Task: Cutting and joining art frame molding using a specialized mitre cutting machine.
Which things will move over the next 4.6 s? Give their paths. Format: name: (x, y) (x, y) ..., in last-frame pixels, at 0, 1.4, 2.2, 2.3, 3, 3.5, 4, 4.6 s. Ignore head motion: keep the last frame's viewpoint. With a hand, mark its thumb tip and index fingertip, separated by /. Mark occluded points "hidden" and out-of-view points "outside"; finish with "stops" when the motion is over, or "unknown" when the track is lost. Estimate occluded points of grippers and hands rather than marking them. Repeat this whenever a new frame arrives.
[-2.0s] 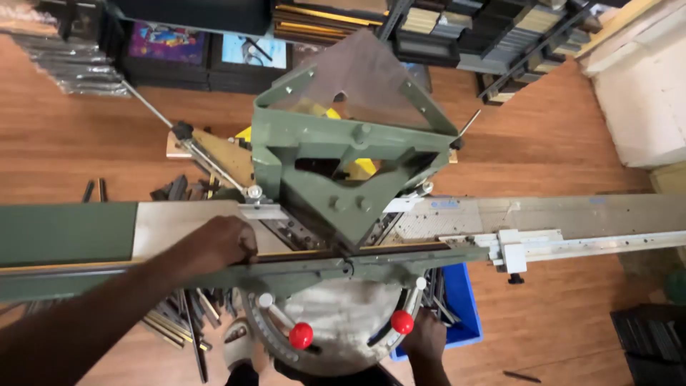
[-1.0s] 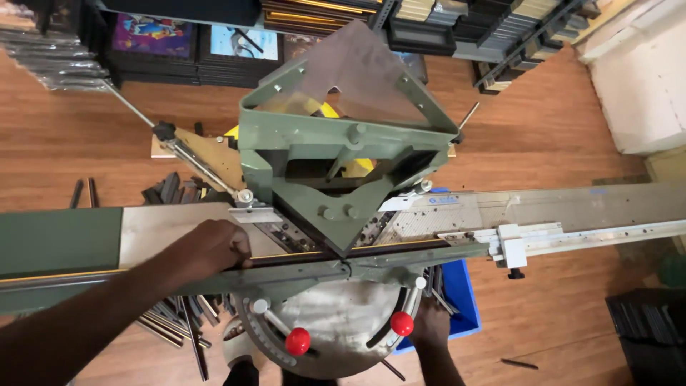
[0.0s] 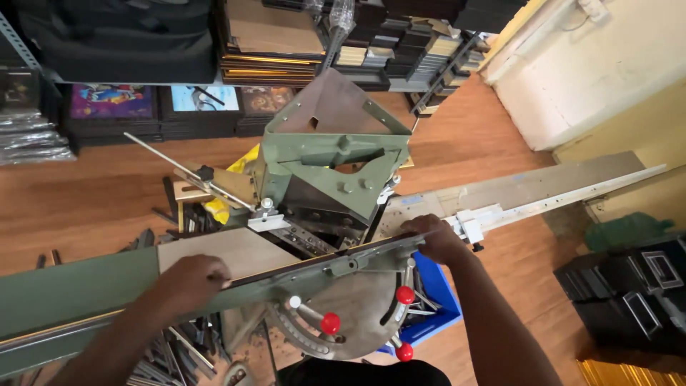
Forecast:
long black and gold molding strip: (177, 299) (238, 294) (229, 288) (228, 287) (191, 301) (180, 305) (177, 299) (161, 301)
short mitred black molding piece: hidden hidden hidden hidden (381, 243) (381, 243) (381, 243) (396, 225)
mitre cutter lever with red knob: (404, 352) (393, 363) (412, 325) (412, 324) (418, 312) (403, 352) (400, 347) (400, 347)
left hand: (226, 285)/(227, 280) (230, 295)/(230, 292) (233, 284)/(234, 283) (234, 284)/(235, 284) (233, 285)/(236, 286) (234, 287)/(235, 286) (232, 283)/(234, 282) (199, 287)/(203, 285)
right hand: (413, 244)/(402, 233) (366, 365)/(368, 331) (391, 319)/(396, 314) (389, 318)/(394, 313) (394, 303)/(399, 296) (380, 331)/(388, 330) (404, 302)/(407, 285) (426, 241)/(423, 231)

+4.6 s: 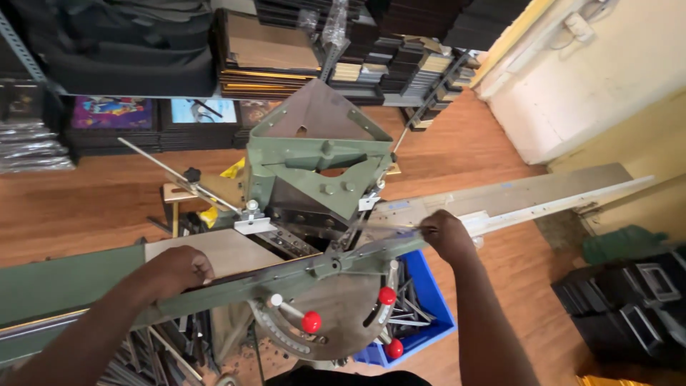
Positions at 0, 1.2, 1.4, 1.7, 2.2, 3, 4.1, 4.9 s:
long black and gold molding strip: (166, 294) (228, 291) (226, 289) (224, 286) (223, 294) (180, 296) (176, 298) (182, 298)
short mitred black molding piece: hidden hidden hidden hidden hidden (371, 248) (371, 248) (384, 253)
mitre cutter lever with red knob: (394, 348) (389, 359) (399, 350) (404, 331) (408, 331) (406, 323) (388, 350) (396, 363)
left hand: (202, 282)/(206, 281) (246, 283)/(250, 281) (253, 278)/(254, 278) (254, 274)/(255, 277) (252, 277)/(255, 279) (252, 274)/(256, 276) (266, 267)/(258, 269) (195, 293)/(196, 293)
right hand: (421, 243)/(419, 234) (366, 341)/(374, 335) (379, 336)/(386, 335) (384, 321)/(389, 320) (384, 320)/(394, 308) (384, 317)/(392, 316) (364, 349)/(369, 321) (416, 250)/(415, 239)

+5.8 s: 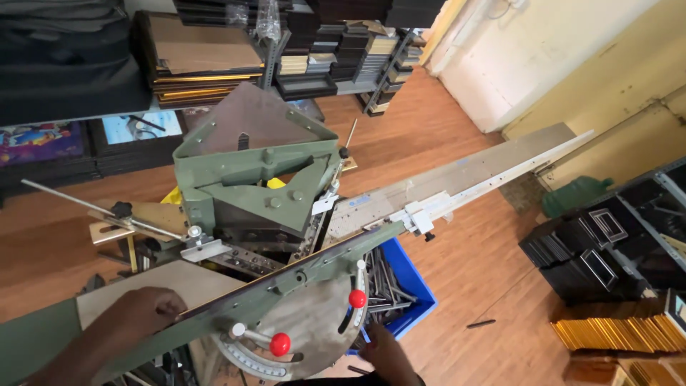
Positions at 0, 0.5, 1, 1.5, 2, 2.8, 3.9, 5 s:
long black and gold molding strip: (193, 313) (168, 330) (157, 326) (158, 335) (155, 335) (112, 360) (77, 364) (193, 318)
short mitred black molding piece: hidden hidden hidden hidden hidden (334, 264) (335, 247) hidden
mitre cutter lever with red knob: (377, 346) (368, 335) (371, 329) (375, 320) (376, 331) (379, 327) (354, 369) (365, 370)
left hand: (179, 318)/(184, 311) (170, 323)/(173, 321) (169, 319)/(172, 321) (169, 325)/(173, 325) (170, 327)/(174, 325) (170, 324)/(173, 325) (185, 307)/(171, 314) (186, 313)/(184, 310)
right hand: (361, 351)/(365, 336) (348, 329)/(355, 322) (352, 327)/(363, 327) (356, 315)/(363, 310) (358, 328)/(364, 320) (361, 323)/(367, 318) (369, 235)/(368, 229) (337, 364)/(344, 340)

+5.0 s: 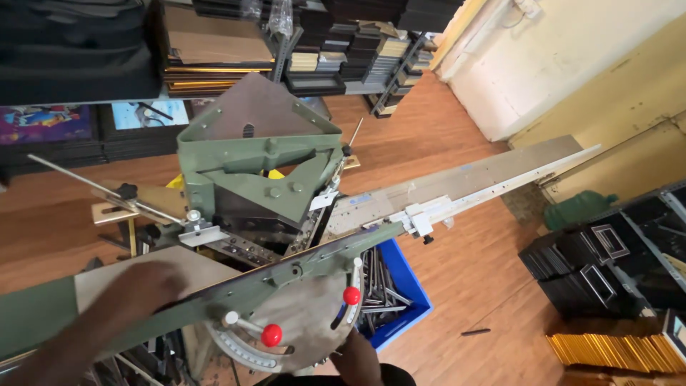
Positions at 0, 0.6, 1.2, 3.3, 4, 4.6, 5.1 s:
long black and gold molding strip: (188, 299) (159, 311) (144, 306) (81, 338) (79, 338) (123, 312) (126, 324)
short mitred black molding piece: hidden hidden hidden (318, 238) (332, 241) (410, 309) hidden
mitre cutter lever with red knob: (355, 356) (363, 328) (358, 332) hidden (345, 366) stops
left hand: (181, 295)/(179, 292) (170, 304)/(168, 305) (168, 301)/(168, 302) (177, 297)/(174, 298) (181, 279)/(170, 288) (169, 290)/(167, 284) (206, 289)/(210, 280)
right hand: (328, 350)/(336, 328) (341, 321)/(353, 318) (342, 319)/(349, 316) unknown

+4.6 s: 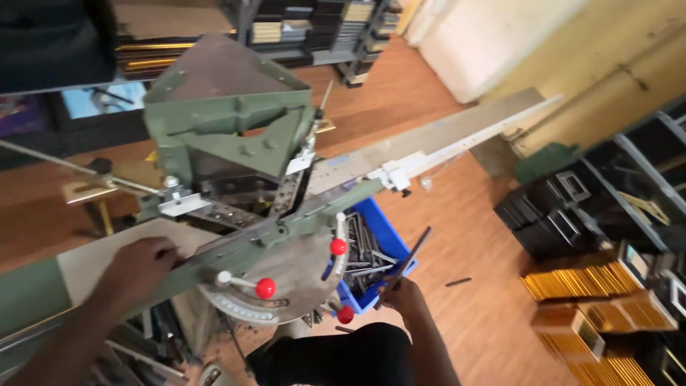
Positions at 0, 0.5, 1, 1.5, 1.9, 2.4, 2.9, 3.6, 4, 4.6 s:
long black and gold molding strip: (134, 284) (137, 297) (155, 279) (203, 259) (202, 260) (203, 257) (210, 265) (160, 279) (158, 282) (72, 309)
mitre cutter lever with red knob: (345, 314) (345, 314) (344, 320) (357, 303) (361, 292) (357, 291) (370, 290) (368, 266) (366, 297) (350, 317)
left hand: (176, 262)/(173, 257) (210, 261)/(213, 254) (144, 282)/(149, 282) (172, 269)/(176, 268) (171, 271)/(173, 270) (170, 270)/(172, 269) (174, 274)/(174, 273) (171, 273)/(174, 272) (173, 276)/(176, 277) (107, 290)/(101, 288)
right hand: (382, 288)/(385, 282) (380, 307)/(388, 297) (320, 323)/(333, 288) (333, 293)/(345, 288) (340, 285)/(346, 280) (335, 283)/(345, 278) (349, 284)/(353, 281) (347, 267)/(353, 260) (344, 287)/(355, 285) (342, 295)/(345, 277)

